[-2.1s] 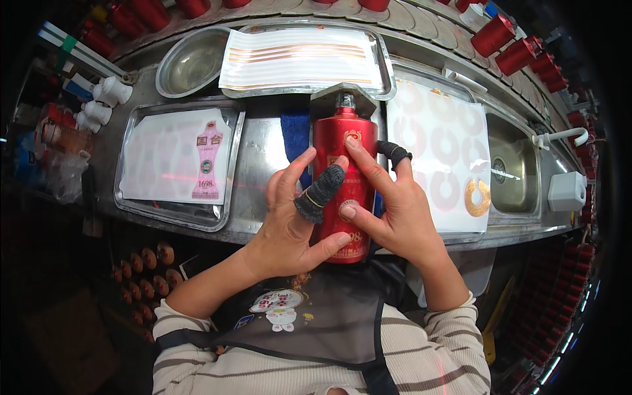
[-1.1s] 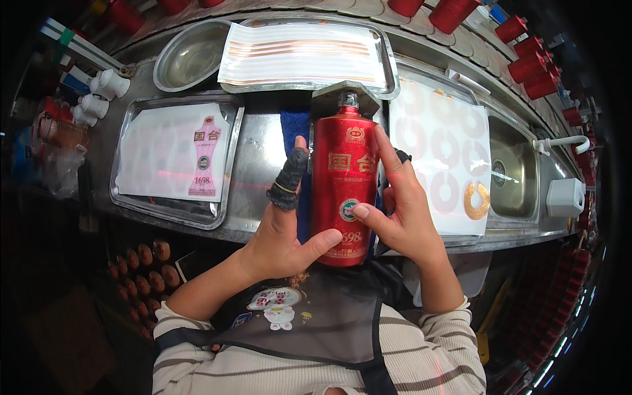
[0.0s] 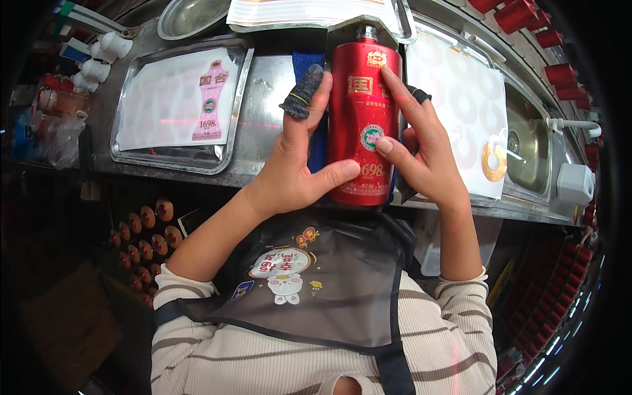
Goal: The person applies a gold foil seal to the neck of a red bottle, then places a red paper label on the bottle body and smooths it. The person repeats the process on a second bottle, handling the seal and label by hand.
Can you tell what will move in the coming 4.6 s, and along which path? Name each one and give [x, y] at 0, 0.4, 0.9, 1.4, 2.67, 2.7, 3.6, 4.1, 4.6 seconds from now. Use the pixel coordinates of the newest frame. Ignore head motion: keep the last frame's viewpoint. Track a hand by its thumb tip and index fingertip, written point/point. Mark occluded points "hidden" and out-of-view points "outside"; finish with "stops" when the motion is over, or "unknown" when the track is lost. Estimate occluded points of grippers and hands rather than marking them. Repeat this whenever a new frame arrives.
dark blue squeegee: [407, 190] [414, 200] [413, 204] [411, 203] hidden hidden [428, 126] [397, 35] [405, 50]
left hand: [355, 172]/[315, 78] [352, 172]/[348, 85] [353, 182]/[353, 94] [353, 181]/[352, 95] unknown
right hand: [379, 145]/[388, 75] [379, 164]/[386, 90] [374, 172]/[382, 92] [373, 169]/[381, 89] [368, 150]/[375, 78] [368, 149]/[374, 78] [435, 121]/[438, 94] [394, 40]/[401, 21] [395, 62]/[401, 44]

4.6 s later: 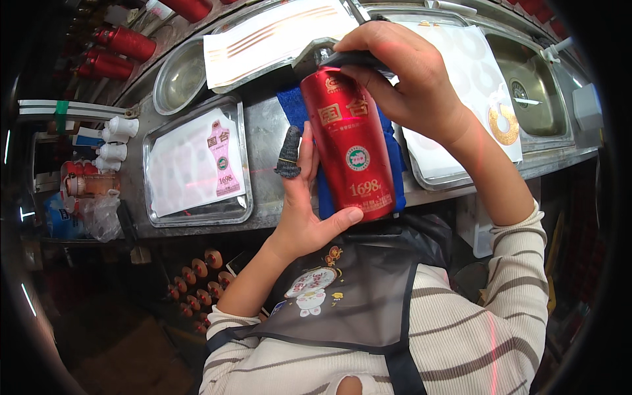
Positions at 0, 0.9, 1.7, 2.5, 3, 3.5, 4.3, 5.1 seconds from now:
dark blue squeegee: [354, 61] [418, 189] [419, 175] [411, 128] [406, 134] [379, 95] [390, 219] [406, 223]
left hand: [361, 213]/[305, 127] [355, 202]/[308, 146] [364, 227]/[345, 192] [324, 143]/[322, 120] [367, 125]/[343, 115] [360, 229]/[358, 196] [346, 193]/[332, 159] [340, 195]/[330, 162]
right hand: [352, 76]/[346, 59] [408, 173]/[423, 162] [413, 162]/[429, 153] [406, 108]/[418, 105] [402, 120]/[417, 112] [378, 101]/[381, 85] [401, 216]/[394, 217] [380, 182]/[390, 174]

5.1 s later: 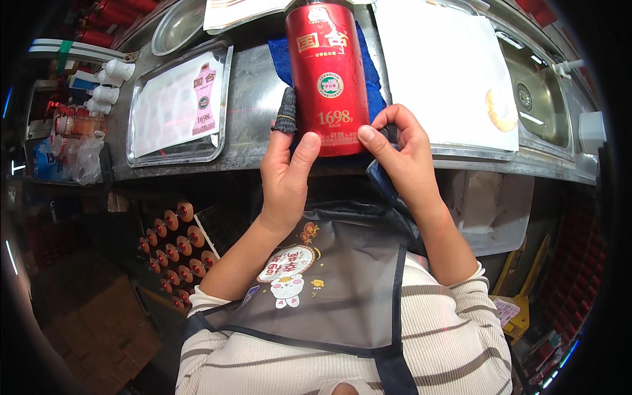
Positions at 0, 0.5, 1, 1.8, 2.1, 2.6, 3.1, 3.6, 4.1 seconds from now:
dark blue squeegee: [383, 181] [387, 185] [399, 172] hidden hidden [428, 151] [429, 131] outside hidden
left hand: [312, 135]/[308, 104] [300, 131]/[298, 99] [357, 164]/[333, 150] [301, 159]/[310, 149] [323, 117]/[315, 129] [215, 8]/[201, 18] [210, 8]/[205, 4] outside [295, 147]/[268, 102]
right hand: [358, 129]/[372, 126] [356, 142]/[372, 123] [378, 139]/[383, 125] [337, 171]/[319, 154] [354, 83]/[349, 57] [423, 88]/[414, 80] [423, 73]/[416, 65] outside [426, 150]/[434, 152]

